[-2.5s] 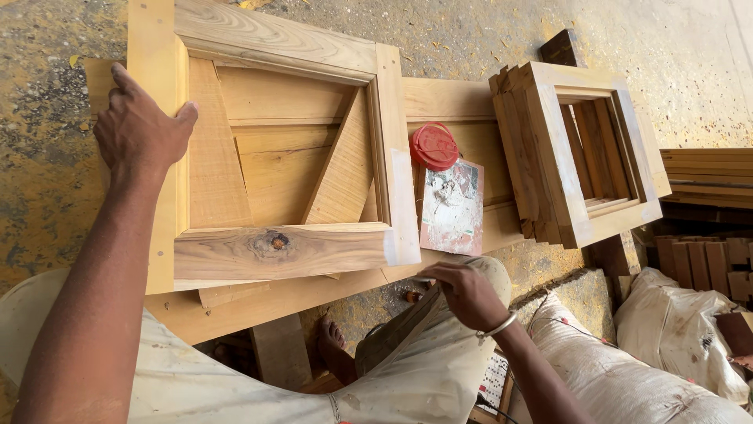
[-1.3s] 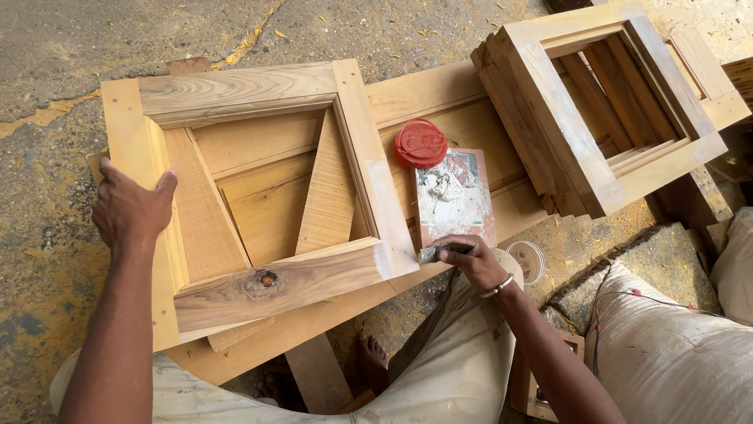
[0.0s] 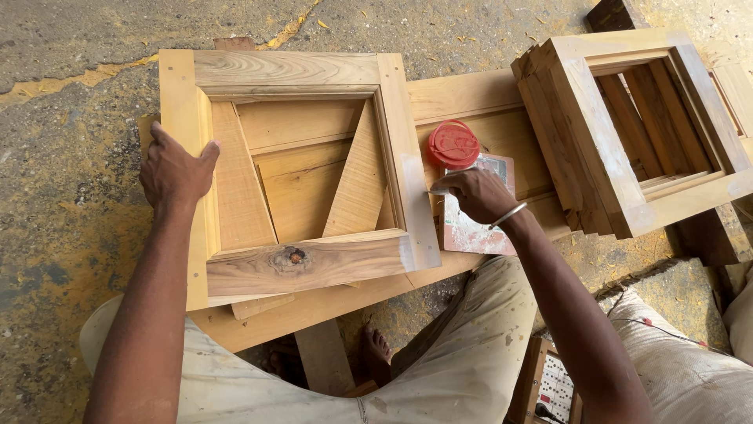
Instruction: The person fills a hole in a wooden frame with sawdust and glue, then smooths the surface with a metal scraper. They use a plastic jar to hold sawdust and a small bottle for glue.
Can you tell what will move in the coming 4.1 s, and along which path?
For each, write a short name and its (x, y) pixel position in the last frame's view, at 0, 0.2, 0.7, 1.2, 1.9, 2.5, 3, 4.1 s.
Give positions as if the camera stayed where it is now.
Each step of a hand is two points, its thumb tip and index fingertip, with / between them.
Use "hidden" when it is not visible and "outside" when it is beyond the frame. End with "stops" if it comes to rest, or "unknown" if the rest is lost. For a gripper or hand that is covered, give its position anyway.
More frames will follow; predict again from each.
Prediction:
square wooden frame with a knot: (296, 174) (291, 173) (293, 185) (319, 178) (325, 190) (336, 202) (304, 185) (298, 187)
metal scraper: (440, 191) (448, 255) (507, 293) (529, 291) (548, 290) (542, 302) (471, 264) (349, 299)
thick rough-sawn wooden plank: (359, 179) (359, 179) (359, 179) (359, 179) (359, 179) (359, 179) (344, 158) (338, 164)
left hand: (217, 151)/(150, 131) (214, 149)/(144, 128) (372, 163)/(390, 136) (430, 223)/(452, 209) (217, 187)/(190, 191) (264, 242)/(243, 240) (278, 262)/(240, 277) (188, 206)/(164, 217)
right hand: (450, 185)/(434, 193) (466, 253)/(442, 257) (511, 299)/(506, 281) (535, 295)/(527, 280) (557, 294)/(553, 277) (550, 302)/(545, 294) (483, 264)/(473, 253) (362, 302)/(360, 291)

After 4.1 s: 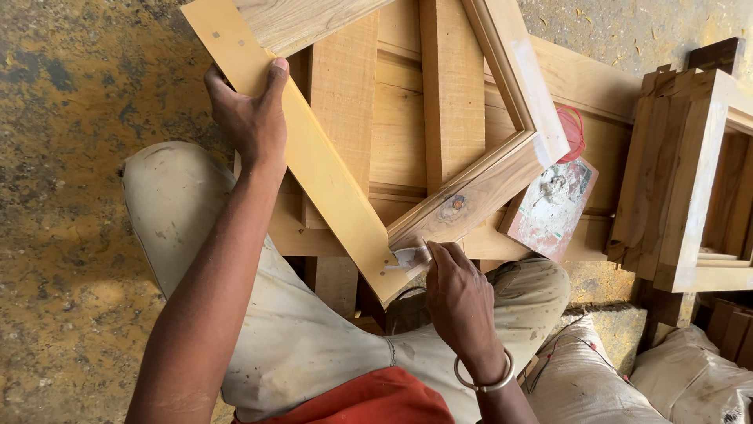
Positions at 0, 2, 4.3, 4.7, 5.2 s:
metal scraper: (414, 256) (390, 251) (407, 319) (381, 257) (441, 266)
right hand: (430, 266)/(428, 253) (407, 270)/(386, 252) (424, 324)/(401, 313) (408, 279)/(382, 252) (452, 281)/(440, 267)

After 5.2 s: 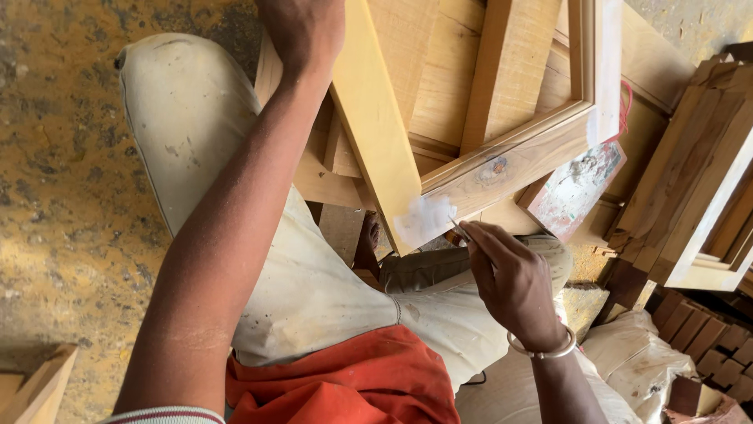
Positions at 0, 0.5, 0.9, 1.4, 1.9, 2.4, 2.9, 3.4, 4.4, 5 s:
square wooden frame with a knot: hidden hidden (442, 58) (438, 55) (440, 52) (439, 54) (433, 46) (452, 57) (525, 108) (507, 97)
metal scraper: (461, 231) (393, 245) (414, 215) (448, 177) (433, 177) (451, 184) (515, 245) (515, 269) (520, 277) (540, 278)
thick rough-sawn wooden plank: (509, 68) (509, 68) (509, 68) (509, 68) (509, 68) (509, 68) (509, 68) (516, 69) (531, 101) (518, 92)
wide flat wooden plank: (400, 53) (400, 53) (400, 53) (400, 53) (400, 53) (400, 53) (400, 53) (400, 53) (400, 53) (402, 20)
right hand: (471, 247)/(460, 232) (414, 251)/(405, 240) (421, 223)/(418, 219) (456, 173)/(453, 180) (439, 176)/(441, 192) (457, 178)/(455, 180) (534, 246)/(532, 237) (529, 270)/(525, 260) (533, 283)/(527, 271) (557, 280)/(550, 270)

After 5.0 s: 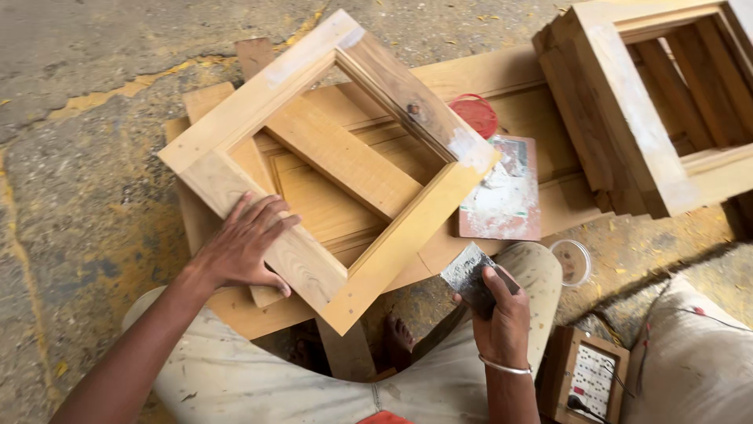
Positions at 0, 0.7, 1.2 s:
square wooden frame with a knot: (335, 168) (302, 171) (299, 165)
metal scraper: (475, 278) (479, 190) (483, 200)
thick rough-sawn wooden plank: (344, 159) (318, 159) (312, 153)
wide flat wooden plank: (249, 177) (228, 191) (230, 205)
left hand: (288, 297)/(299, 215) (330, 316)/(307, 240) (340, 315)/(310, 245)
right hand: (490, 271)/(483, 265) (491, 201)/(475, 192) (489, 200)/(479, 199)

